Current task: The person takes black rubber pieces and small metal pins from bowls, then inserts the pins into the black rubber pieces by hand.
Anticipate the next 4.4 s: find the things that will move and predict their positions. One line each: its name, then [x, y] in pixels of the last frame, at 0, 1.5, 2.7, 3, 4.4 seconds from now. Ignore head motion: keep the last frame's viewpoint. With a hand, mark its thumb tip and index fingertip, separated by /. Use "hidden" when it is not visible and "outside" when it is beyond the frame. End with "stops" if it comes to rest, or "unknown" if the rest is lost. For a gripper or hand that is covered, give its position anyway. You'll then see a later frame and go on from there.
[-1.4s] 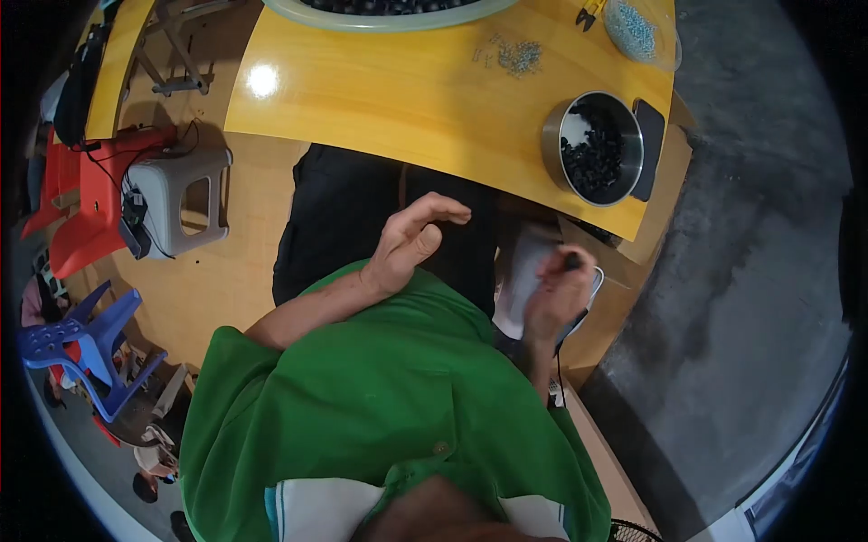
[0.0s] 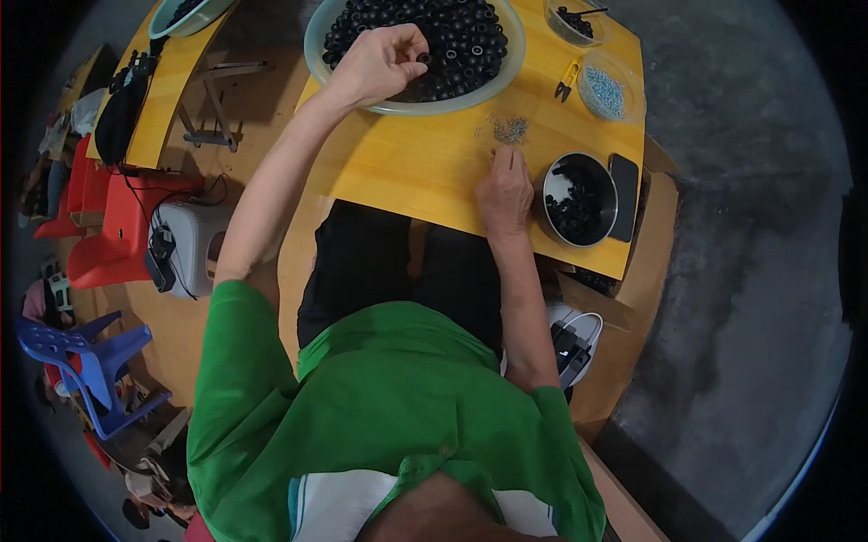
round hollow black rubber piece: [425, 58] [430, 266] [408, 265] [412, 270] [419, 262]
small metal pin: hidden [433, 270] [409, 265] [413, 270] [420, 260]
left hand: [408, 71]/[414, 62] [427, 273]/[435, 257] [406, 269]/[409, 257] [411, 272]/[412, 265] [421, 268]/[417, 253]
right hand: [494, 162]/[495, 157] [449, 271]/[447, 268] [557, 200]/[556, 192] [555, 203]/[556, 195] [440, 277]/[448, 262]

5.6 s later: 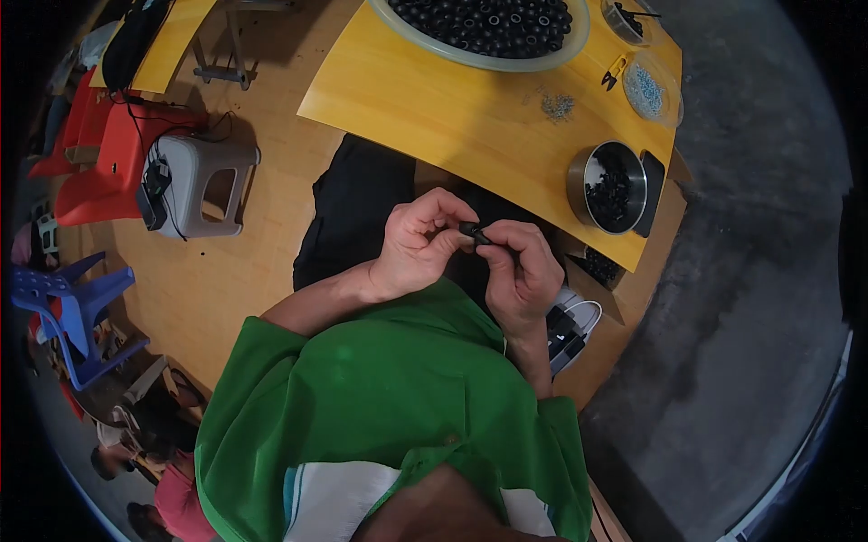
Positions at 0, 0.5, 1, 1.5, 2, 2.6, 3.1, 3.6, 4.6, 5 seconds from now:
round hollow black rubber piece: [469, 229] [470, 236] [470, 240] [468, 249] [470, 259] [471, 273] [477, 286] [471, 283] hidden hidden
small black plug insert: [483, 238] [483, 242] [483, 244] [477, 252] [481, 259] hidden hidden hidden hidden hidden
left hand: [469, 229]/[470, 222] [470, 233]/[467, 227] [464, 238]/[469, 231] [461, 247]/[464, 238] [474, 259]/[468, 254] [470, 271]/[472, 264] [478, 285]/[478, 276] [473, 286]/[477, 279] [488, 18]/[503, 9] [474, 17]/[499, 10]
right hand: [484, 238]/[494, 234] [488, 241]/[495, 235] [489, 246]/[497, 241] [481, 252]/[488, 252] [482, 259]/[489, 261] [481, 273]/[483, 275] [496, 286]/[462, 273] [490, 274]/[460, 273] [603, 238]/[614, 227] [529, 179]/[534, 168]

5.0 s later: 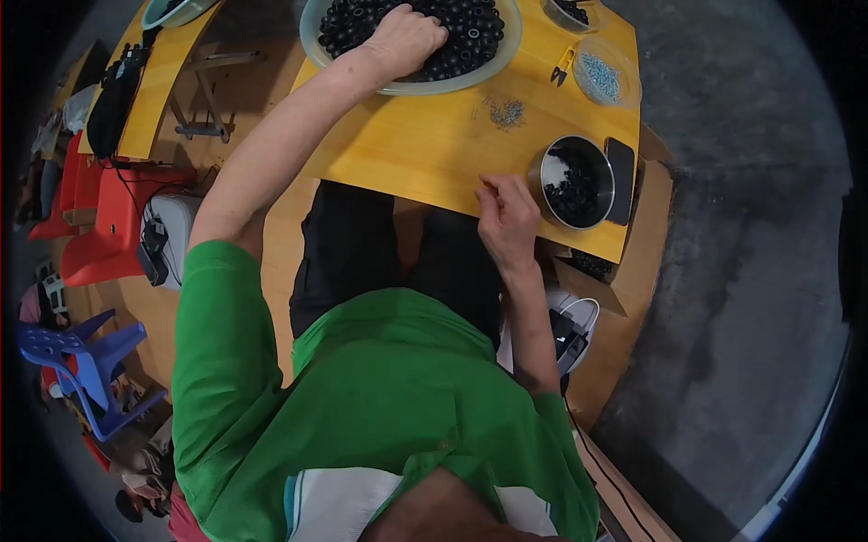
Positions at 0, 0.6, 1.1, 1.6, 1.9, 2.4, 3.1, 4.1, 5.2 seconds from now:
round hollow black rubber piece: hidden hidden hidden [385, 145] [384, 195] [406, 237] [419, 246] [408, 227] [413, 236]
small metal pin: hidden hidden hidden [478, 140] [434, 199] [428, 219] [420, 246] [411, 227] [416, 236]
left hand: [409, 45]/[431, 33] [404, 44]/[429, 34] [389, 60]/[405, 57] [377, 145]/[391, 135] [374, 197]/[389, 188] [402, 244]/[407, 228] [419, 246]/[425, 241] [407, 232]/[415, 223] [413, 240]/[420, 230]
right hand: [482, 192]/[485, 181] [475, 143]/[471, 133] [482, 149]/[475, 134] [482, 145]/[485, 135] [438, 201]/[439, 193] [415, 242]/[418, 243] [470, 240]/[469, 228] [554, 183]/[551, 174] [447, 244]/[449, 230]

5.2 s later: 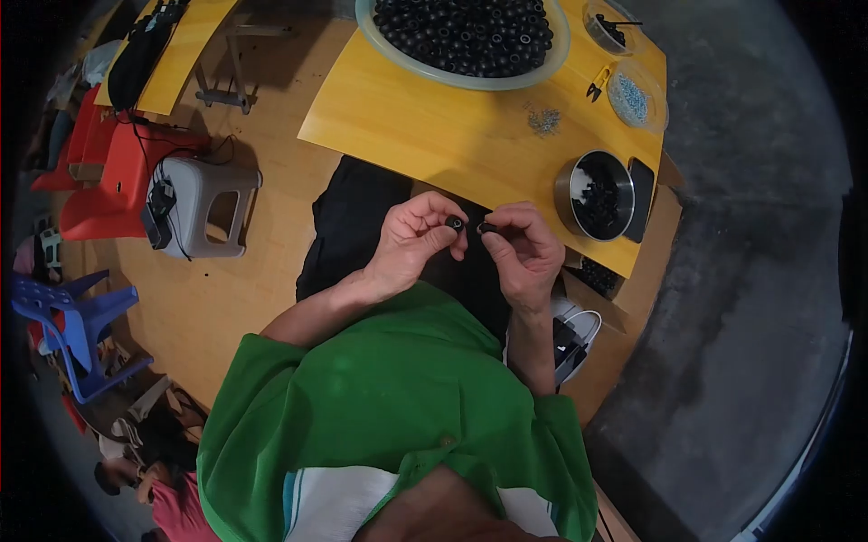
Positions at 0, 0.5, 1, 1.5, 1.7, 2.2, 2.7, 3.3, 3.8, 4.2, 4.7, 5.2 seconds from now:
round hollow black rubber piece: [454, 224] [459, 234] [462, 238] [464, 245] [465, 248] [468, 252] [469, 254] [471, 262] [474, 264] [472, 282] [468, 291] [466, 306]
small black plug insert: [486, 228] [475, 241] [474, 245] [476, 251] [476, 252] [480, 256] [479, 259] [482, 265] hidden hidden hidden hidden
left hand: [455, 228]/[461, 219] [458, 240]/[465, 230] [459, 240]/[465, 233] [458, 244]/[465, 241] [459, 250]/[461, 243] [465, 254]/[467, 244] [466, 256]/[467, 247] [477, 260]/[471, 254] [482, 262]/[477, 259] [485, 284]/[478, 278] [479, 291]/[475, 282] [472, 301]/[477, 304]
right hand: [485, 236]/[492, 222] [478, 247]/[487, 237] [478, 251]/[484, 242] [485, 253]/[484, 244] [484, 254]/[484, 247] [484, 257]/[489, 252] [482, 262]/[490, 258] [480, 264]/[489, 264] [481, 268]/[489, 267] [484, 283]/[487, 282] [480, 291]/[471, 282] [476, 307]/[454, 286]

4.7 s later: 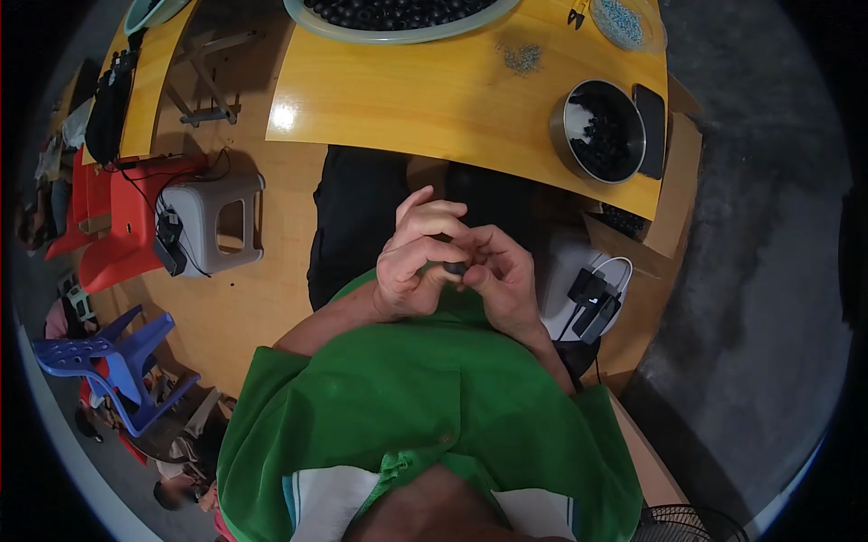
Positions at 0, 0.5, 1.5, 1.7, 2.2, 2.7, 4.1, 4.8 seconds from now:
round hollow black rubber piece: [454, 267] [457, 283] [466, 264] [470, 258] [475, 283] [481, 273] [466, 289] [463, 293]
left hand: [468, 265]/[460, 257] [465, 276]/[468, 279] [474, 266]/[474, 259] [472, 263]/[476, 233] [494, 325]/[500, 257] [476, 281]/[489, 262] [470, 292]/[466, 279] [473, 293]/[473, 283]
right hand: [466, 267]/[458, 256] [465, 285]/[441, 263] [484, 262]/[448, 250] [483, 258]/[452, 255] [472, 286]/[453, 251] [492, 278]/[458, 257] [463, 296]/[475, 289] [473, 295]/[454, 276]

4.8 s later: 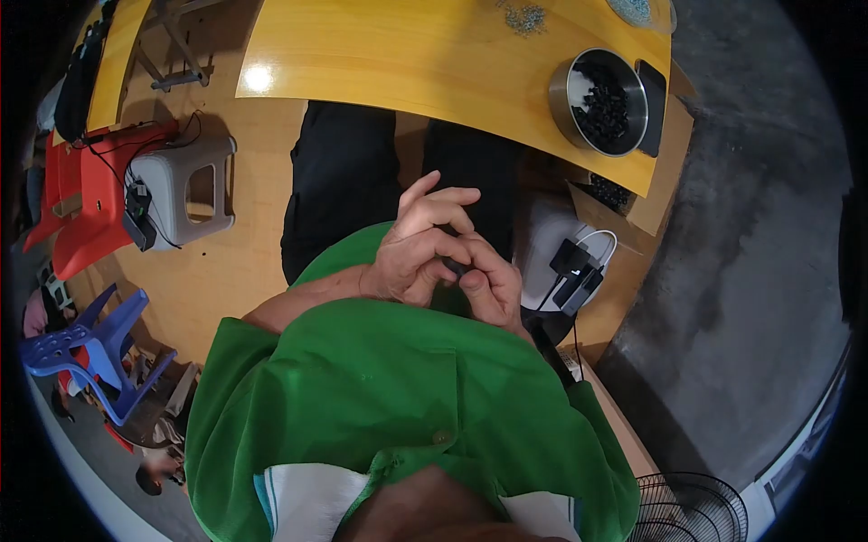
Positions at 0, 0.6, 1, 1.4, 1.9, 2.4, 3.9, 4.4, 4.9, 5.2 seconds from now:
round hollow black rubber piece: [454, 267] [459, 253] [469, 240] [468, 248] [467, 260] [466, 256] [468, 252] [466, 254] [466, 255] [466, 263]
left hand: [466, 267]/[464, 256] [478, 275]/[488, 237] [477, 246]/[490, 229] [455, 238]/[472, 231] [475, 263]/[469, 249] [473, 259]/[464, 243] [465, 253]/[463, 240] [475, 259]/[465, 245] [475, 262]/[467, 243] [471, 264]/[468, 257]
right hand: [467, 270]/[442, 247] [462, 266]/[438, 231] [485, 244]/[452, 218] [487, 252]/[451, 232] [471, 264]/[482, 258] [467, 263]/[483, 260] [476, 258]/[484, 254] [463, 262]/[480, 257] [476, 251]/[469, 247] [490, 272]/[442, 252]

